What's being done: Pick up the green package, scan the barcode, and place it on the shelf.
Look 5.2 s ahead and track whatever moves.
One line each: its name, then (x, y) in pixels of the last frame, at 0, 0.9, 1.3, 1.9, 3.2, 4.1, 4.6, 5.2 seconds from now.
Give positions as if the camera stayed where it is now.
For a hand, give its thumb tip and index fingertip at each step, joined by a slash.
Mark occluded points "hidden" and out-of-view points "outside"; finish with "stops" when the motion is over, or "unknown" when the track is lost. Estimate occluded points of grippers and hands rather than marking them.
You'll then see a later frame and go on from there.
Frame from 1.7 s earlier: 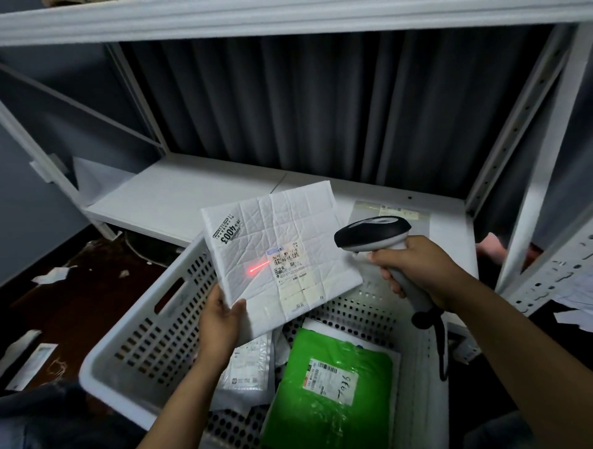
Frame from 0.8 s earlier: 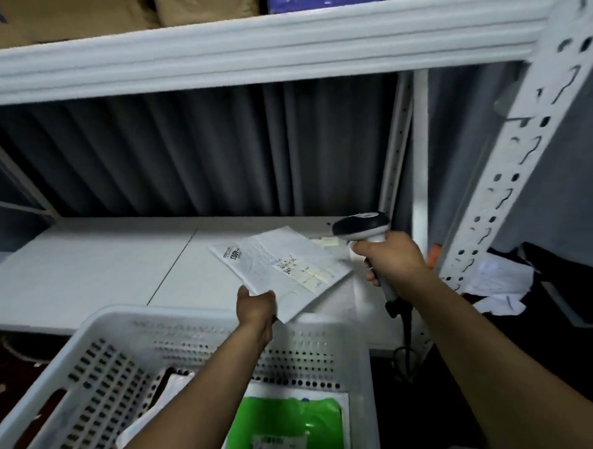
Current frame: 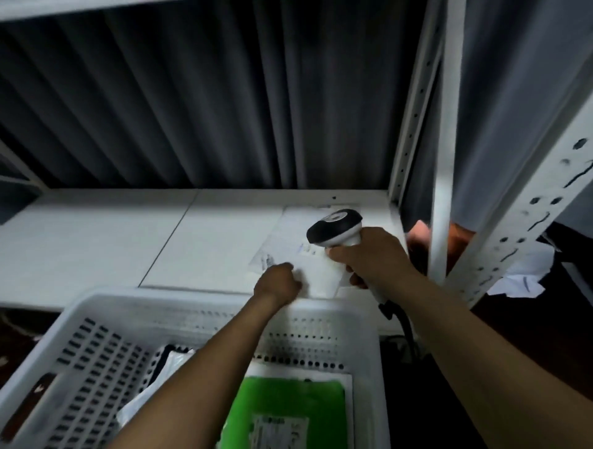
black and grey barcode scanner: (336, 230) (236, 367) (237, 367) (234, 334) (230, 289) (239, 277) (247, 269) (371, 214)
green plastic mailer: (285, 417) outside outside (250, 387) (195, 324) (140, 328) (136, 321) (298, 239)
left hand: (298, 279)/(289, 266) outside/(237, 423) outside/(247, 441) (173, 427)/(192, 396) (107, 399)/(82, 375) (87, 393)/(73, 366) (94, 374)/(72, 359) (269, 242)/(268, 225)
right hand: (327, 249)/(337, 254) (241, 386)/(253, 373) (245, 386)/(259, 375) (239, 363)/(245, 349) (214, 327)/(215, 302) (224, 300)/(233, 320) (234, 293)/(244, 309) (361, 234)/(371, 243)

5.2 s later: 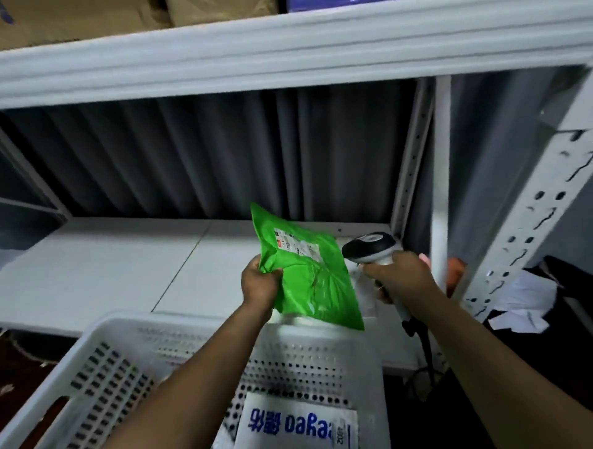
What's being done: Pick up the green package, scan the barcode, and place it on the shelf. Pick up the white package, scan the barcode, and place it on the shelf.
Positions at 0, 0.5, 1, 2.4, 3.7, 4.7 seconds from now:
black and grey barcode scanner: (372, 249) (364, 250) (346, 262) (261, 436) (260, 401) (238, 339)
green plastic mailer: (306, 270) (319, 280) (323, 290) (287, 286) stops
white mailer with blue lettering: (296, 426) (296, 426) (296, 426) outside outside (120, 354)
left hand: (279, 273)/(279, 257) (292, 275)/(281, 267) (278, 288)/(269, 296) outside outside (72, 432)/(64, 423)
right hand: (363, 267)/(372, 275) (356, 265)/(365, 273) (341, 276)/(351, 284) (268, 445)/(276, 431) (265, 428)/(282, 412) (241, 365)/(254, 380)

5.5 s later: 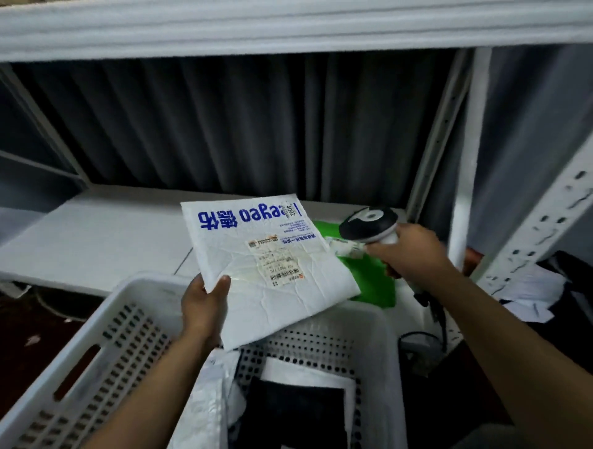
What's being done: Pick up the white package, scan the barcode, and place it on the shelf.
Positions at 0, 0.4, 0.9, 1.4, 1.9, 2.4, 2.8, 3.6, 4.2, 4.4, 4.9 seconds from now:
black and grey barcode scanner: (370, 226) (418, 227) (403, 221) (309, 296) (239, 337) (227, 355) (219, 344) (271, 305) (288, 284) (287, 284) (326, 231)
white mailer with blue lettering: (266, 264) (345, 255) (369, 256) stops
small white packet marked 4005: (202, 412) (202, 412) (202, 412) (202, 412) (189, 415) (203, 412) (175, 378) (170, 360) (183, 346) (189, 341) (248, 253)
left hand: (224, 275)/(224, 269) (318, 238)/(316, 233) (316, 236)/(311, 225) (244, 341)/(252, 324) (180, 430)/(167, 413) (184, 432)/(167, 413) (174, 385)/(166, 403) (157, 380)/(157, 364) (167, 369)/(169, 355) (173, 364)/(174, 350) (236, 268)/(234, 253)
right hand: (363, 245)/(373, 248) (407, 238)/(414, 243) (394, 236)/(403, 242) (313, 316)/(324, 311) (241, 350)/(251, 344) (229, 362)/(240, 363) (218, 363)/(230, 355) (270, 331)/(282, 344) (283, 308)/(295, 322) (283, 306)/(293, 320) (323, 248)/(331, 255)

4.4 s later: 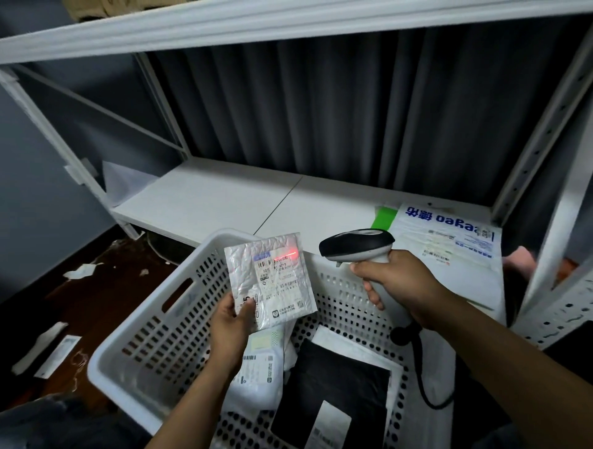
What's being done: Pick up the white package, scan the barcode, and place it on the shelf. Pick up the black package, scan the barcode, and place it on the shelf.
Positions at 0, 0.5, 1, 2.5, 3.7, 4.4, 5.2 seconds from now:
black and grey barcode scanner: (359, 247) (401, 210) (386, 218) (335, 318) (339, 310) (345, 306) (352, 288)
small white packet marked 4005: (271, 280) (320, 224) (329, 229) (321, 236) stops
black plastic mailer: (332, 396) (332, 396) (332, 396) (339, 405) (349, 402) (337, 387) (236, 269)
left hand: (251, 300)/(254, 290) (307, 236)/(307, 222) (313, 228)/(311, 224) (303, 410)/(293, 383) (322, 413)/(302, 389) (308, 373)/(311, 367) (218, 309)/(210, 295)
right hand: (352, 267)/(360, 279) (395, 226)/(402, 233) (383, 230)/(387, 235) (339, 331)/(348, 328) (343, 324)/(353, 316) (347, 324)/(361, 317) (349, 312)/(361, 323)

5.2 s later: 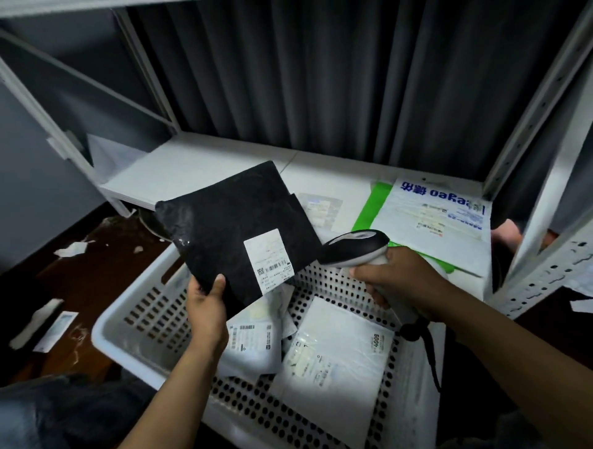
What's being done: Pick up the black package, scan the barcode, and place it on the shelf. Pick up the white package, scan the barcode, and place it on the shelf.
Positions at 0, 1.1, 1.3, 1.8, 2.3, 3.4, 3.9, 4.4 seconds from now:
black and grey barcode scanner: (355, 250) (364, 209) (379, 190) (468, 185) (430, 205) (343, 277) (342, 268) (334, 254)
black plastic mailer: (239, 236) (279, 212) (303, 193) (418, 199) (417, 205) (419, 212) stops
white padded mailer marked 4009: (334, 368) (334, 368) (334, 368) (334, 368) (334, 368) (335, 353) (334, 339) (299, 295)
left hand: (221, 276)/(213, 263) (265, 242)/(263, 229) (296, 221)/(293, 210) (387, 210)/(387, 200) (378, 209)/(367, 199) (303, 367)/(290, 344) (300, 339)/(304, 333) (245, 304)/(255, 293)
right hand: (352, 273)/(364, 282) (363, 223)/(371, 222) (376, 202)/(386, 203) (460, 194)/(470, 202) (428, 213)/(435, 211) (347, 283)/(355, 284) (346, 276)/(360, 280) (339, 277)/(339, 257)

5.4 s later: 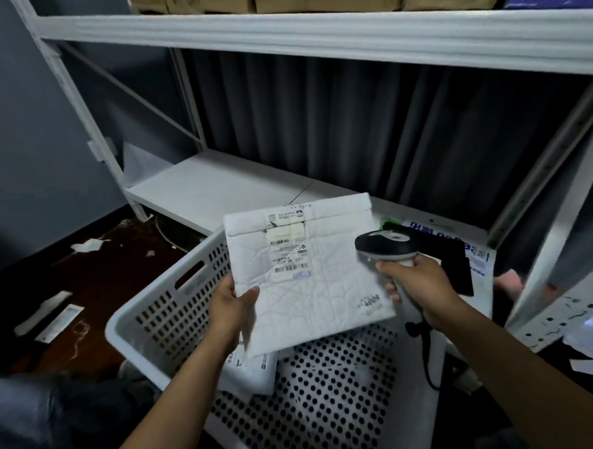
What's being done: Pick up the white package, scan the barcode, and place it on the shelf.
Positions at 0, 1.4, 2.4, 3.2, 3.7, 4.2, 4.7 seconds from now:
black and grey barcode scanner: (387, 247) (454, 218) (442, 227) (286, 289) (290, 304) (302, 316) (297, 281)
white padded mailer marked 4009: (308, 273) (351, 245) (417, 256) stops
small bluish-white packet: (250, 370) (250, 370) hidden (249, 355) (257, 362) (271, 358) (253, 313)
left hand: (256, 291)/(253, 273) (308, 257)/(311, 246) (374, 240)/(375, 228) (231, 349)/(218, 341) (235, 354)/(232, 360) (254, 349)/(250, 347) (246, 296)/(245, 309)
right hand: (377, 264)/(380, 265) (443, 236)/(449, 249) (437, 238)/(445, 240) (286, 300)/(291, 299) (290, 316)/(295, 317) (300, 328)/(308, 328) (294, 297)/(299, 293)

